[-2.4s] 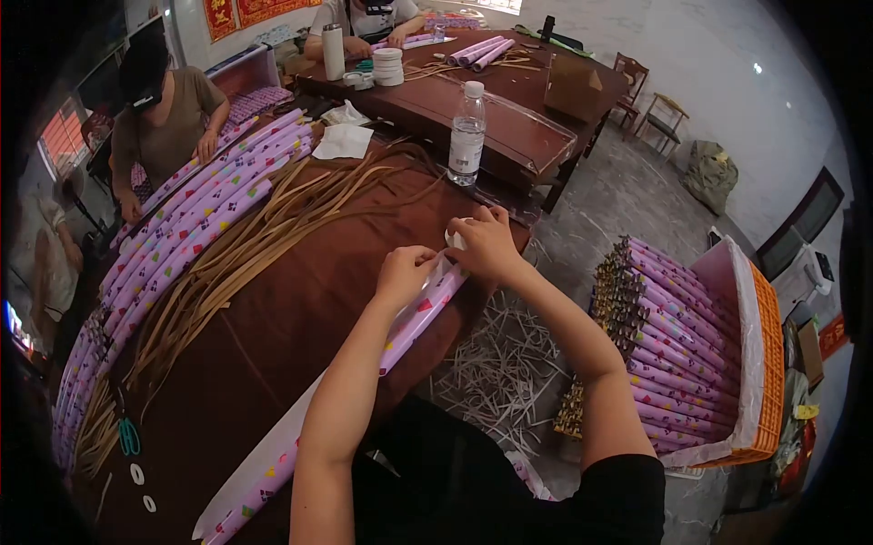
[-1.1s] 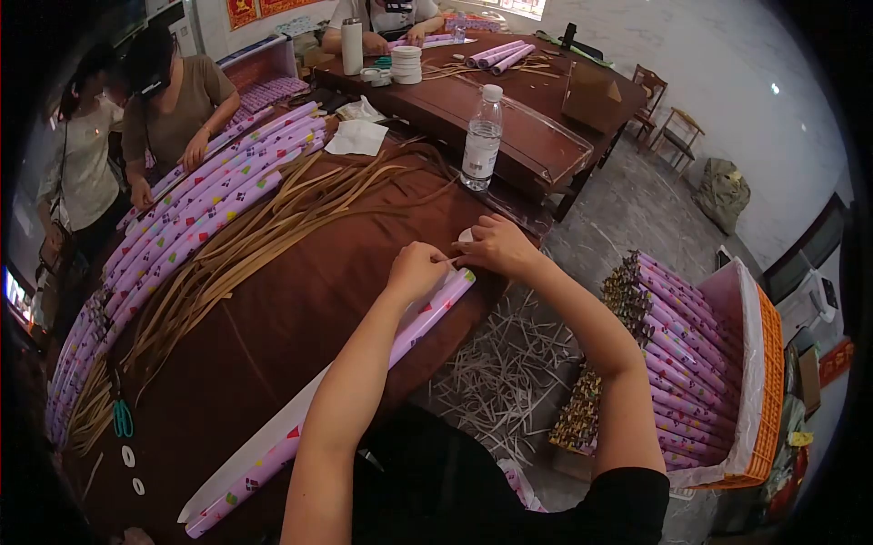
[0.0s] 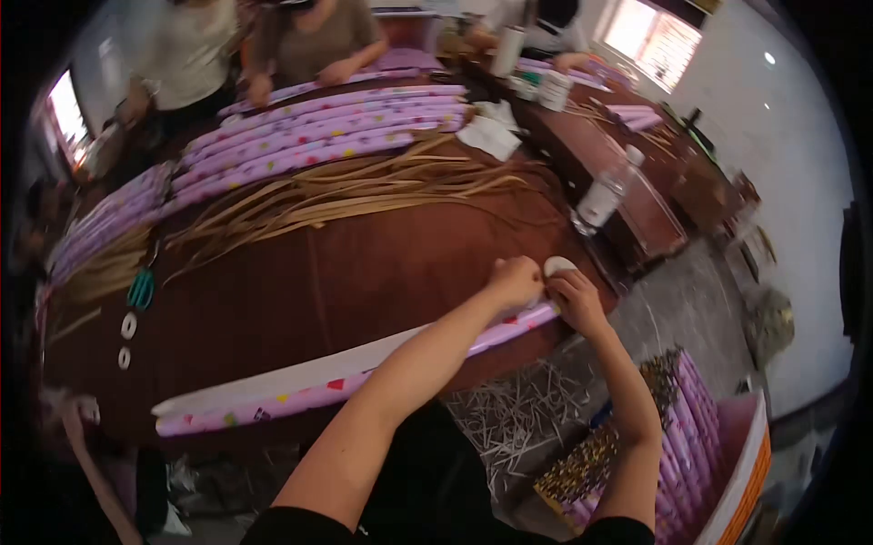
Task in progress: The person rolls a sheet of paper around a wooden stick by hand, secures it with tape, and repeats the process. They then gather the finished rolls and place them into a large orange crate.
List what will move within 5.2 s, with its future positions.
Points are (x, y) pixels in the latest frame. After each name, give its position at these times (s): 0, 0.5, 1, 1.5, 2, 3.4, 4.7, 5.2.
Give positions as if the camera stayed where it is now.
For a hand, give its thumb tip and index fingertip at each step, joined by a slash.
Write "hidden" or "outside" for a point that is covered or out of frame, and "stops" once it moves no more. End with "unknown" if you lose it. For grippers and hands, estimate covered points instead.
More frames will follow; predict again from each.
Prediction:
purple patterned wrapping paper roll: (379, 373) (336, 378) (334, 376) (358, 373) (399, 363) (347, 373) (321, 389) (315, 388)
left hand: (539, 287)/(535, 285) (536, 283)/(536, 278) (536, 293)/(535, 287) (538, 288)/(534, 285) (545, 264)/(536, 269) (244, 425)/(226, 397) (244, 428)/(224, 406) (172, 397)/(150, 379)
right hand: (552, 293)/(551, 285) (557, 281)/(555, 272) (553, 279)/(547, 266) (551, 281)/(533, 261) (551, 264)/(559, 252) (477, 350)/(475, 326) (171, 391)/(162, 375) (167, 397)/(162, 384)

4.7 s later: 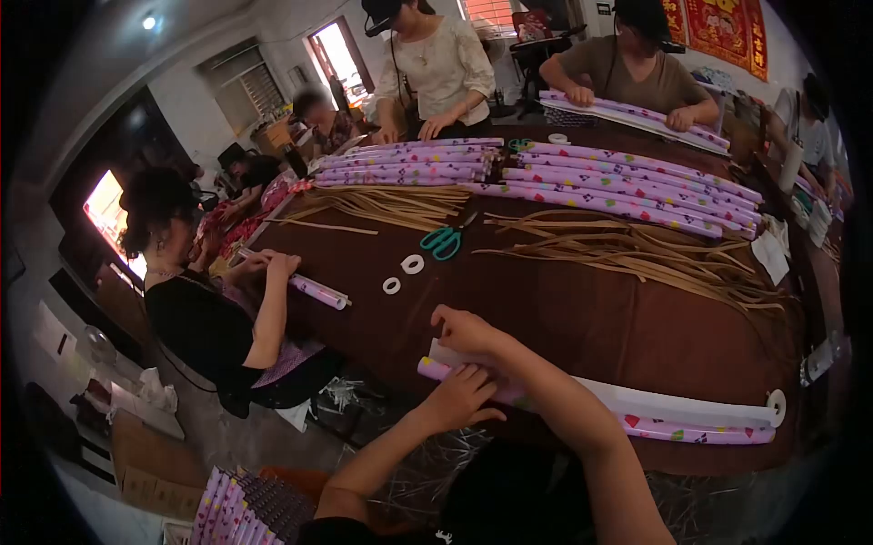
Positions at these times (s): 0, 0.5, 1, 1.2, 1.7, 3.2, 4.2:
purple patterned wrapping paper roll: (589, 416) (580, 413) (572, 410) (572, 410) (572, 410) (642, 420) (618, 419)
left hand: (500, 411)/(498, 385) (440, 348)/(425, 321) (431, 347)/(412, 316) (428, 347)/(409, 317) (431, 350)/(406, 316) (551, 412)/(561, 395) (534, 415)/(545, 393)
right hand: (440, 342)/(437, 324) (434, 345)/(435, 332) (439, 345)/(443, 341) stops

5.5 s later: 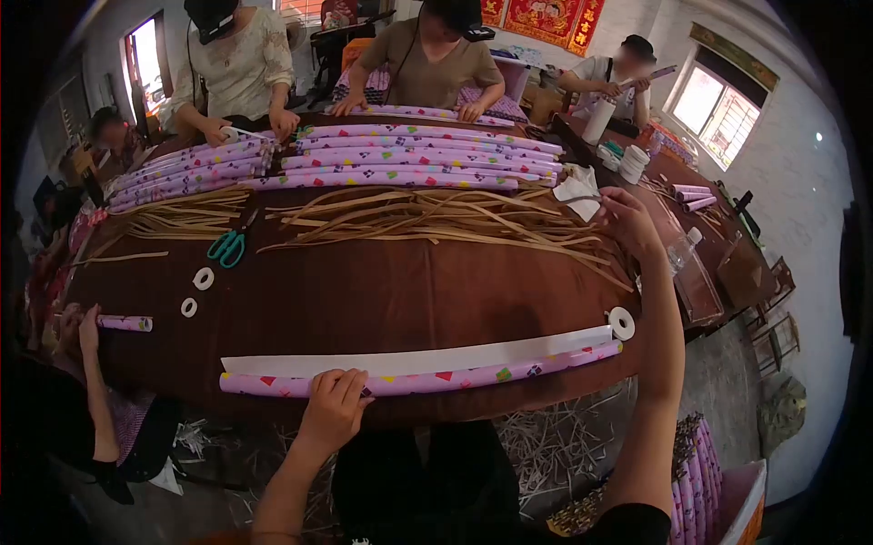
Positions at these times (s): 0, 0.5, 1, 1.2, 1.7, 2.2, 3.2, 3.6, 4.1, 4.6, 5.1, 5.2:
purple patterned wrapping paper roll: (436, 377) (437, 378) (436, 380) (438, 379) (433, 379) (460, 377) (456, 375) (477, 373) (464, 374) (395, 383) stops
long thin brown strip: (491, 206) (508, 213) (528, 215) (513, 222) (446, 253) (622, 252) (398, 456) (387, 450) (408, 440) (393, 404) (410, 403) (404, 404)
left hand: (366, 402)/(364, 376) (366, 401)/(364, 376) (367, 401)/(364, 376) (367, 400)/(364, 375) (368, 401)/(365, 375) (368, 403)/(366, 379) (255, 382)/(248, 373) (269, 379)/(264, 369) (261, 390)/(256, 385) (222, 379)/(224, 381) (222, 369)/(222, 367) (223, 366)/(223, 365)
right hand: (605, 196)/(600, 193) (594, 208)/(590, 215) (626, 185)/(612, 176) (646, 158)/(618, 145) unknown

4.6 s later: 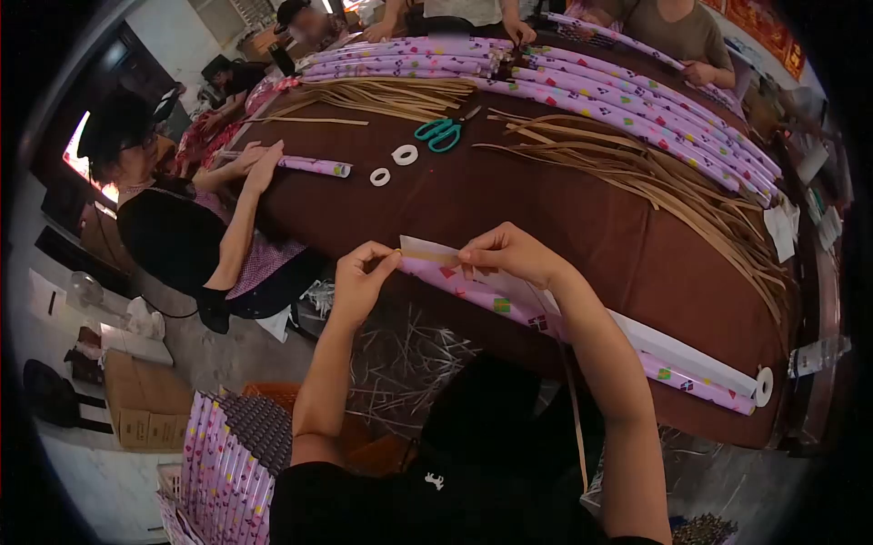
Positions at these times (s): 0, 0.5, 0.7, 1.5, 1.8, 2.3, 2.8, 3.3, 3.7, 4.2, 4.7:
purple patterned wrapping paper roll: (573, 331) (572, 333) (571, 333) (572, 334) (571, 334) (575, 335) (575, 337) (577, 336) (577, 336) (588, 339) (595, 342)
long thin brown strip: (563, 352) (574, 357) (567, 355) (563, 359) (561, 357) (559, 356) (556, 355) (558, 355) (556, 341) (586, 311) (600, 316)
left hand: (397, 255)/(398, 257) (399, 245)/(399, 244) (401, 242)/(401, 242) (402, 240)/(400, 240) (404, 240)/(400, 240) (403, 240)/(400, 240) (404, 240)/(400, 239) (457, 273)/(456, 266) (459, 272)/(457, 262) (458, 278)/(461, 262) (462, 277)/(464, 264)
right hand: (459, 257)/(457, 273) (459, 267)/(460, 266) (461, 268)/(460, 260) (464, 264)/(462, 260) (465, 263)/(464, 259) (466, 260)/(465, 256) (466, 262)/(465, 258) (467, 262)/(465, 257) (477, 264)/(474, 247) (566, 298)/(577, 282) (566, 298)/(583, 281)

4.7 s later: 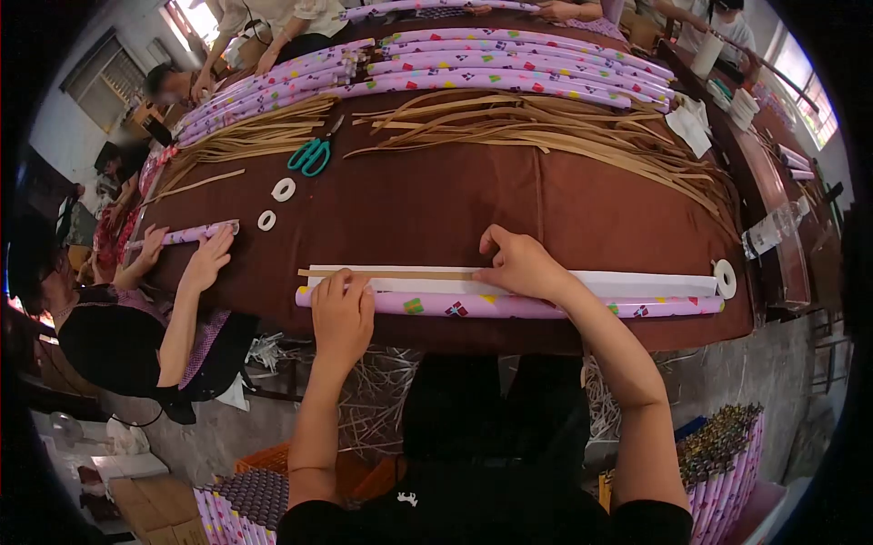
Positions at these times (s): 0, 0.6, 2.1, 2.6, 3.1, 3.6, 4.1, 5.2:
purple patterned wrapping paper roll: (524, 305) (524, 305) (539, 304) (542, 305) (545, 307) (562, 312) stops
long thin brown strip: (518, 279) (518, 279) (537, 278) (538, 278) (544, 278) (564, 282) stops
left hand: (367, 292)/(365, 278) (429, 299)/(417, 281) (478, 303)/(469, 279) (503, 303)/(488, 278) (566, 310)/(552, 283) (544, 316)/(533, 283) stops
right hand: (477, 274)/(489, 251) (478, 277)/(487, 252) (573, 277)/(582, 255) (570, 278)/(581, 254) (593, 280)/(609, 255) (719, 302)/(715, 305) (704, 290)/(705, 293) (706, 289)/(717, 288)

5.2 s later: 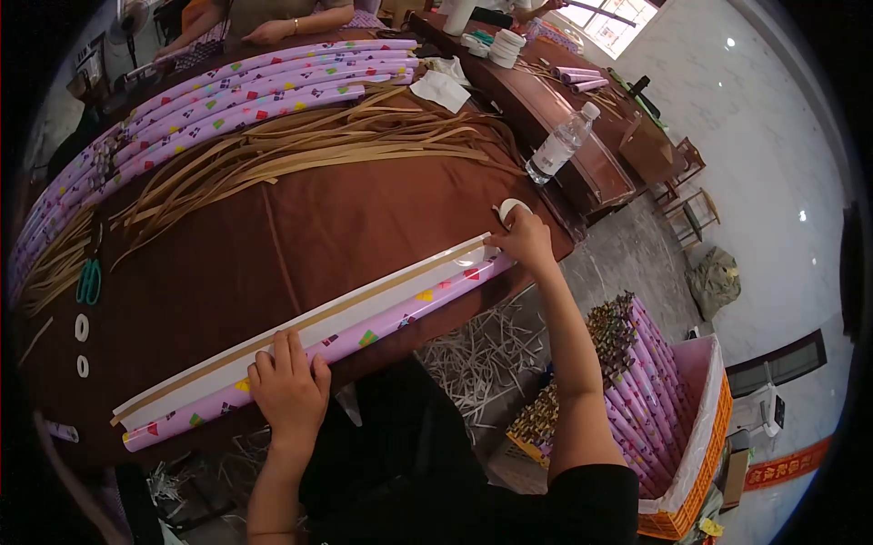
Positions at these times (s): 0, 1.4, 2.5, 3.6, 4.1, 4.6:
purple patterned wrapping paper roll: (341, 343) (263, 380) (231, 386) (269, 371) (353, 342) (357, 342)
long thin brown strip: (327, 313) (239, 355) (201, 373) hidden hidden hidden
left hand: (314, 357)/(288, 331) (323, 375)/(290, 344) (303, 380)/(289, 353) (304, 378)/(296, 346) (295, 371)/(303, 341) (295, 369)/(304, 342)
right hand: (497, 237)/(509, 230) (373, 349)/(353, 322) (352, 320)/(350, 313) (366, 359)/(327, 343) (359, 374)/(338, 340) (513, 289)/(495, 301)

